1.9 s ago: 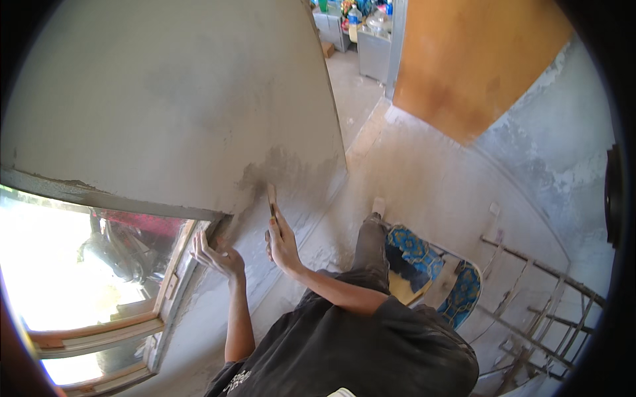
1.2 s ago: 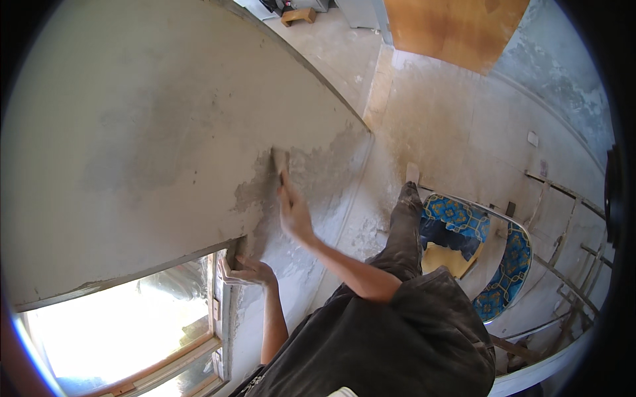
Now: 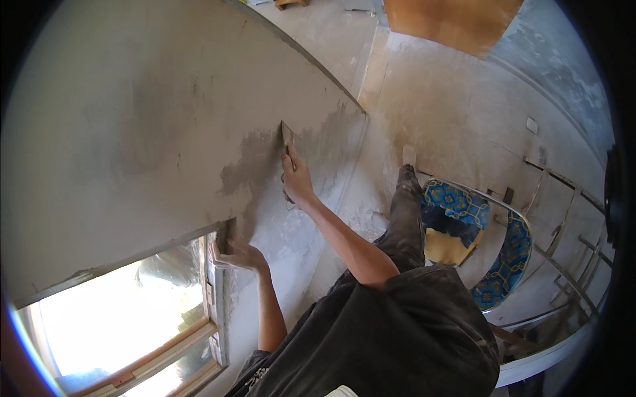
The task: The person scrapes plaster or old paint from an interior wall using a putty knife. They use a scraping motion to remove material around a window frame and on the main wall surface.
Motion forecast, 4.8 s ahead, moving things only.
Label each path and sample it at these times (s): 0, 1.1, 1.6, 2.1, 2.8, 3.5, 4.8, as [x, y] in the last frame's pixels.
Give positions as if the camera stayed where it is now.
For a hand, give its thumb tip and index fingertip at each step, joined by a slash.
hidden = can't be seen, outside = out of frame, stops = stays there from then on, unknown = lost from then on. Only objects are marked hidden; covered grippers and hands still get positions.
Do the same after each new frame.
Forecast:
metal putty knife: [288, 144] [276, 149] [271, 165] [268, 176] [263, 184] [277, 174] [291, 147]
left hand: [228, 240]/[216, 244] [229, 241]/[215, 243] [232, 239]/[216, 241] [238, 241]/[217, 241] [276, 231]/[270, 225] [300, 192]/[295, 183] [310, 155]/[327, 154]
right hand: [285, 157]/[289, 144] [274, 164]/[280, 148] [271, 176]/[277, 157] [270, 188]/[273, 169] [271, 202]/[274, 180] [286, 186]/[284, 166] [281, 152]/[291, 160]

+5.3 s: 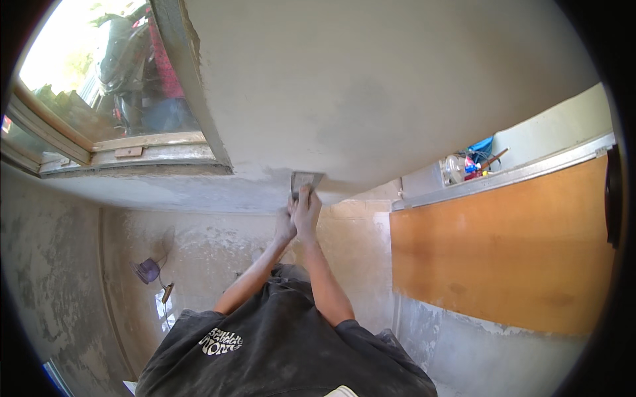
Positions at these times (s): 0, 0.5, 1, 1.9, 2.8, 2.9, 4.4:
metal putty knife: [303, 187] [298, 189] [299, 186] [298, 178] [289, 178] [288, 178] [288, 170]
left hand: [298, 203]/[298, 212] [293, 211]/[292, 213] [293, 204]/[293, 213] [297, 202]/[295, 206] [283, 197]/[281, 201] [283, 197]/[281, 202] [288, 199]/[287, 193]
right hand: [302, 184]/[296, 195] [297, 191]/[291, 202] [298, 186]/[291, 196] [296, 180]/[290, 190] [290, 177]/[281, 190] [290, 177]/[281, 191] [290, 173]/[281, 182]

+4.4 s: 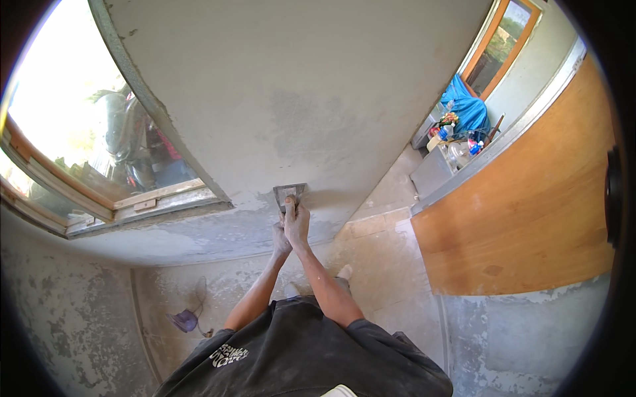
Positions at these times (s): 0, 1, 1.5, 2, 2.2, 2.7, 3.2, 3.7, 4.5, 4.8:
metal putty knife: [289, 198] [290, 195] [289, 194] [288, 209] [292, 198] [289, 226] [283, 250] [264, 259] [187, 240] [193, 239]
left hand: [298, 224]/[296, 220] [299, 219]/[299, 215] [298, 215]/[297, 211] [296, 229]/[297, 225] [298, 219]/[296, 214] [289, 243]/[299, 252] [285, 263]/[290, 268] [243, 285]/[255, 289] [181, 275]/[190, 277] [159, 264]/[166, 264]
right hand: [288, 198]/[283, 209] [286, 199]/[284, 205] [284, 195]/[284, 205] [284, 210]/[282, 216] [285, 203]/[284, 211] [285, 226]/[285, 241] [284, 251]/[282, 253] [266, 267]/[269, 260] [198, 248]/[196, 238] [203, 249]/[203, 237]

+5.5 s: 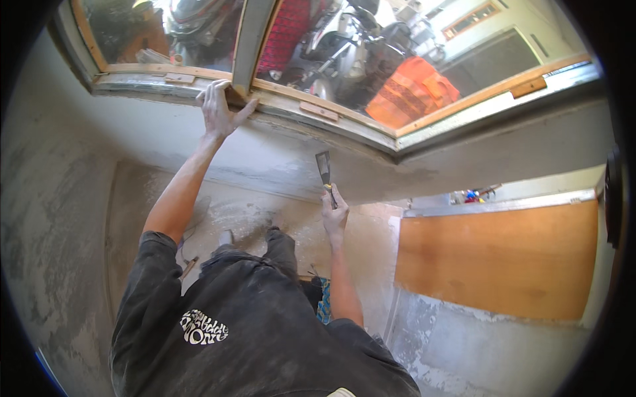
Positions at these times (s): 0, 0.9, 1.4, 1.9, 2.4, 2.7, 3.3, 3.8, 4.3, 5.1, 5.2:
metal putty knife: [325, 176] [327, 166] [329, 166] [328, 166] [319, 157] [323, 162] [321, 159] [318, 162] [321, 165] [311, 155] [313, 155]
left hand: [255, 99]/[234, 81] [252, 91]/[234, 84] [249, 92]/[231, 85] [249, 94]/[229, 87] [249, 95]/[228, 89] [249, 95]/[229, 88] [253, 92]/[235, 86] [251, 94]/[233, 87] [249, 94]/[231, 86] [242, 95]/[221, 86] [243, 94]/[224, 83]
right hand: [325, 194]/[331, 184] [330, 182]/[335, 174] [335, 179]/[335, 172] [333, 179]/[333, 172] [328, 173]/[327, 168] [328, 175]/[328, 171] [327, 174]/[326, 173] [323, 177]/[322, 172] [326, 181]/[322, 180] [303, 161]/[309, 160] [304, 162]/[310, 160]

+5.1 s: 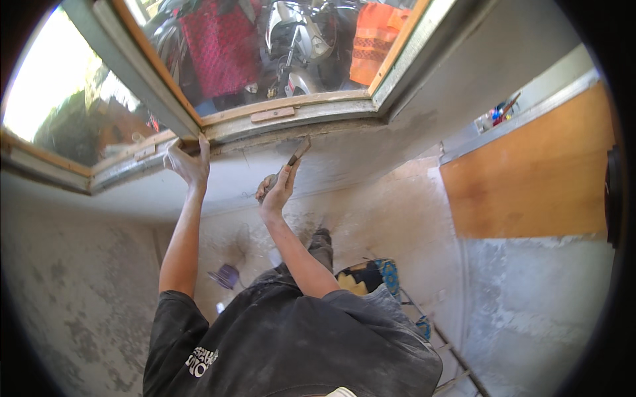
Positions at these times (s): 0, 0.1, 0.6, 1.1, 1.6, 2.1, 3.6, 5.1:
metal putty knife: [296, 156] [297, 155] [309, 154] [302, 155] [305, 156] [329, 154] [354, 210] [320, 202]
folding chair with torn blue patterned cushions: [374, 280] [374, 280] [374, 280] [374, 280] [374, 280] [374, 280] [376, 281] [322, 258]
left hand: [203, 137]/[182, 140] [204, 135]/[182, 137] [198, 139]/[174, 140] [197, 138]/[173, 139] [199, 139]/[176, 138] [206, 140]/[181, 138] [376, 268]/[368, 263] [322, 233]/[321, 243]
right hand: [288, 167]/[299, 160] [290, 167]/[300, 160] [301, 164]/[310, 156] [298, 163]/[304, 156] [294, 167]/[304, 160] [320, 165]/[329, 159] [357, 216]/[359, 218] [327, 213]/[327, 203]

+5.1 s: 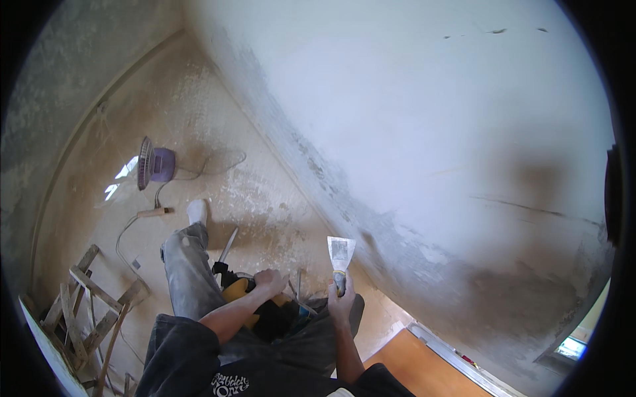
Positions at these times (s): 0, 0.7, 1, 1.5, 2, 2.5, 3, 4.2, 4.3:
metal putty knife: [340, 262] [347, 275] [380, 293] [421, 245] [418, 242] [407, 228] [412, 255] [408, 252] [408, 250]
folding chair with torn blue patterned cushions: [263, 310] [283, 289] [282, 282] stops
left hand: [291, 277]/[275, 279] [282, 255]/[273, 248] [282, 251]/[271, 244] [284, 259]/[274, 250] [281, 260]/[272, 252] [283, 264]/[273, 256] [287, 264]/[277, 254] [338, 216]/[338, 206] [333, 212]/[333, 202]
right hand: [332, 282]/[344, 271] [336, 293]/[348, 283] [373, 314]/[385, 304] [413, 268]/[425, 258] [409, 266]/[419, 258] [398, 253]/[409, 243] [402, 275]/[408, 269] [400, 270]/[405, 261] [402, 271]/[408, 262]

